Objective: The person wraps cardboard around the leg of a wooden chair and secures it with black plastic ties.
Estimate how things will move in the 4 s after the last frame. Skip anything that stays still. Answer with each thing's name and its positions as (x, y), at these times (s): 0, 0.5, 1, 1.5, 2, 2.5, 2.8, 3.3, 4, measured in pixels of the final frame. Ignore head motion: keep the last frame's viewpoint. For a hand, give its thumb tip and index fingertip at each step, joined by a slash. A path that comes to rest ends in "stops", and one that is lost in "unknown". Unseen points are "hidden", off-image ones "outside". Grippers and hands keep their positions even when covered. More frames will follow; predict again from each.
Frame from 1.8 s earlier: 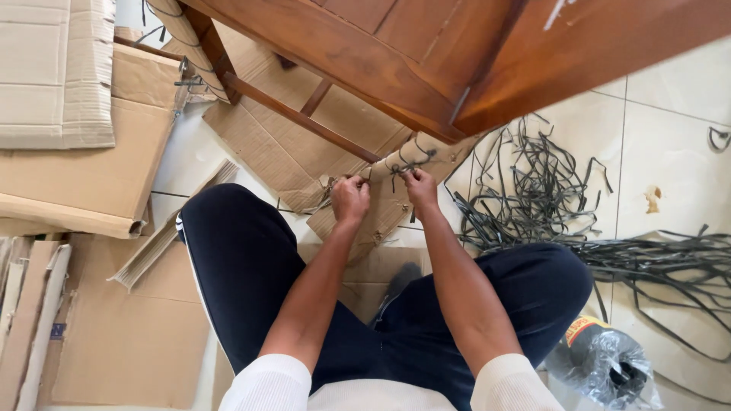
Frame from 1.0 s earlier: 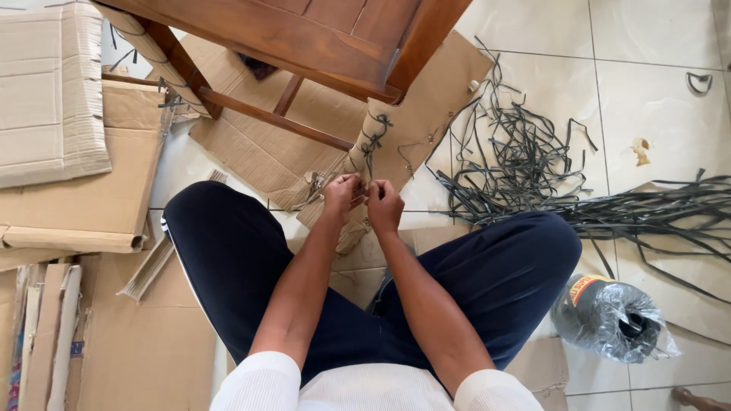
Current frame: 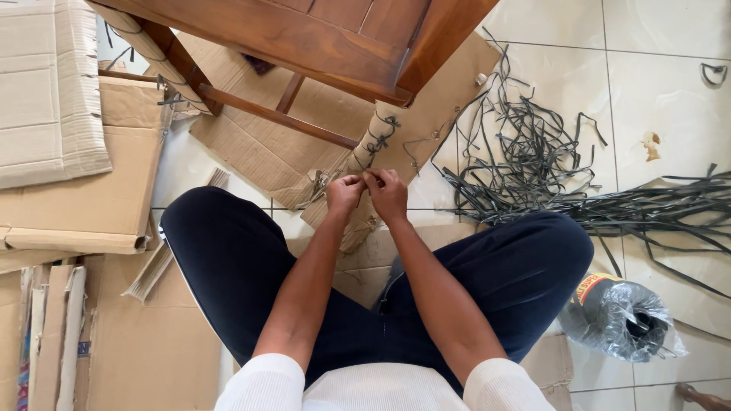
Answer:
black plastic tie: (364, 172) (366, 170) (368, 166) (365, 166) (364, 164) (363, 170) (366, 169) (365, 161) (365, 158)
left hand: (367, 178)/(367, 180) (365, 183)/(363, 180) (362, 169)/(360, 173) (353, 165)/(360, 169) (357, 167)/(363, 169) (361, 176)/(358, 173) (357, 175)/(353, 175) (350, 176)/(347, 176) (347, 176)/(350, 167)
right hand: (368, 173)/(370, 171) (369, 172)/(372, 171) (370, 171)/(369, 166) (370, 168)/(371, 166) (370, 170)/(371, 166) (372, 174)/(368, 170) (378, 170)/(380, 169) (383, 160)/(389, 161) (382, 162)/(382, 159)

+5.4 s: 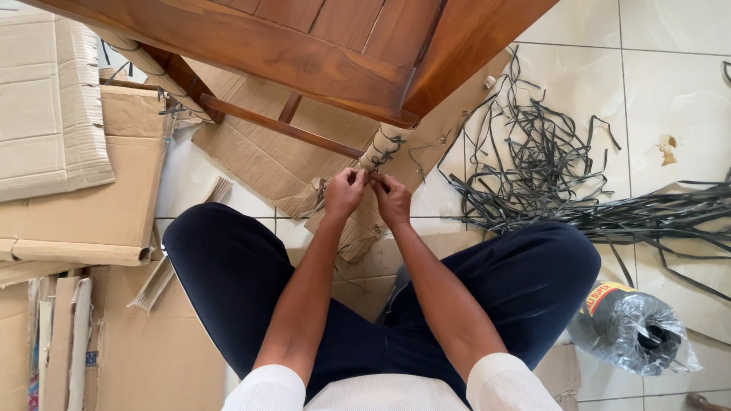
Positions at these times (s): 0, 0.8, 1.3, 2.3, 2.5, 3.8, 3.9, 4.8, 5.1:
left hand: (364, 173)/(361, 176) (364, 176)/(362, 175) (365, 175)/(363, 178) (360, 168)/(357, 173) (358, 167)/(359, 173) (372, 166)/(370, 168) (373, 168)/(372, 168) (386, 223)/(388, 219) (382, 225)/(382, 220)
right hand: (372, 181)/(371, 175) (375, 178)/(372, 177) (371, 179)/(372, 178) (371, 179)/(370, 176) (377, 177)/(379, 179) (381, 190)/(380, 190) (382, 192)/(382, 192) (424, 190)/(433, 180) (427, 190)/(433, 178)

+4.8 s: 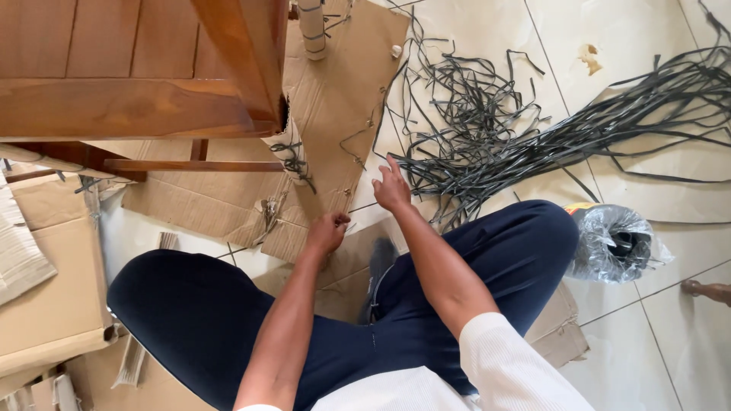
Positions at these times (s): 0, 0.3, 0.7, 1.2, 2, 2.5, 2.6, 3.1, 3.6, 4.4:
black plastic tie: hidden hidden hidden hidden hidden hidden hidden (429, 124) (360, 158) (324, 200)
long black plastic strip: (385, 105) (385, 105) (377, 134) (366, 160) stops
left hand: (345, 224)/(348, 219) (342, 227)/(343, 222) (346, 225)/(346, 222) (347, 225)/(347, 222) (348, 222)/(348, 219) (347, 223)/(347, 220) (347, 223)/(347, 220) (346, 220)/(346, 217) (335, 200)/(333, 196) (313, 190)/(315, 196)
right hand: (374, 179)/(381, 167) (377, 179)/(380, 164) (370, 183)/(371, 185) (415, 158)/(416, 156) (428, 155)/(427, 151) (423, 155)/(426, 148) (426, 148)/(429, 140) (426, 132)/(430, 121) (366, 164)/(362, 159) (323, 192)/(320, 190)

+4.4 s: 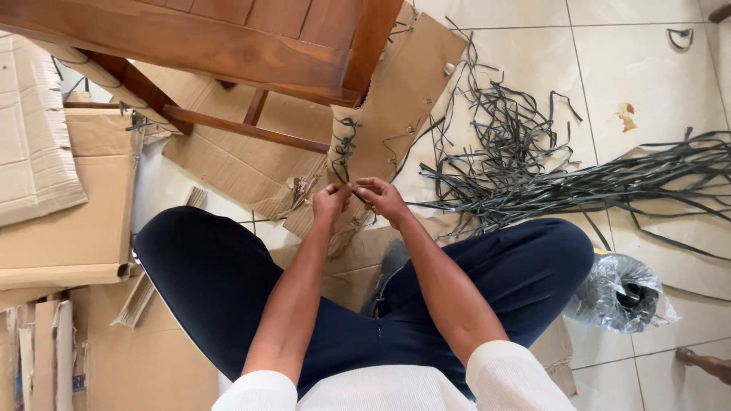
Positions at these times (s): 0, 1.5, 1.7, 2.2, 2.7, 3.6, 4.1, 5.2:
black plastic tie: (359, 195) (342, 153) (341, 153) (341, 160) (344, 169) (355, 183) (351, 181) (351, 174)
left hand: (349, 183)/(349, 190) (338, 159)/(339, 131) (339, 154)/(340, 142) (331, 165)/(335, 157) (342, 174)/(340, 174) (357, 182)/(357, 184) (356, 185)/(354, 186) (352, 179)/(350, 179)
right hand: (361, 187)/(358, 184) (376, 141)/(374, 141) (371, 135)/(370, 134) (374, 153)/(375, 154) (364, 172)/(363, 177) (358, 194)/(355, 197) (348, 180)/(349, 175) (353, 177)/(351, 174)

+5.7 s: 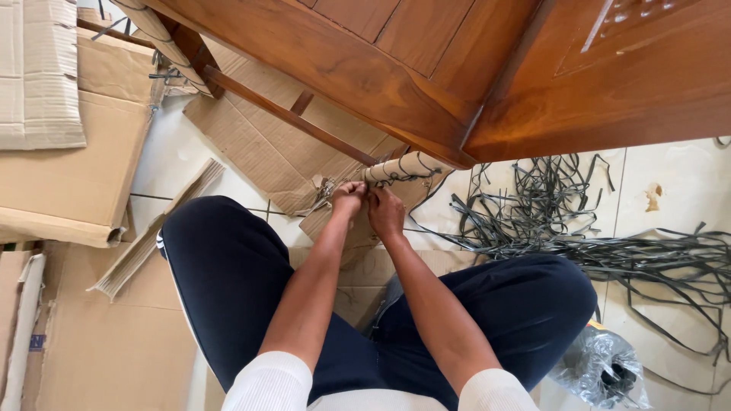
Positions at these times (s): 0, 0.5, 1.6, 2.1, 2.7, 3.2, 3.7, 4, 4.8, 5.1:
right hand: (372, 192)/(370, 188) (375, 192)/(377, 190) (387, 188)/(392, 189) (390, 191)/(398, 193) (374, 192)/(373, 188) stops

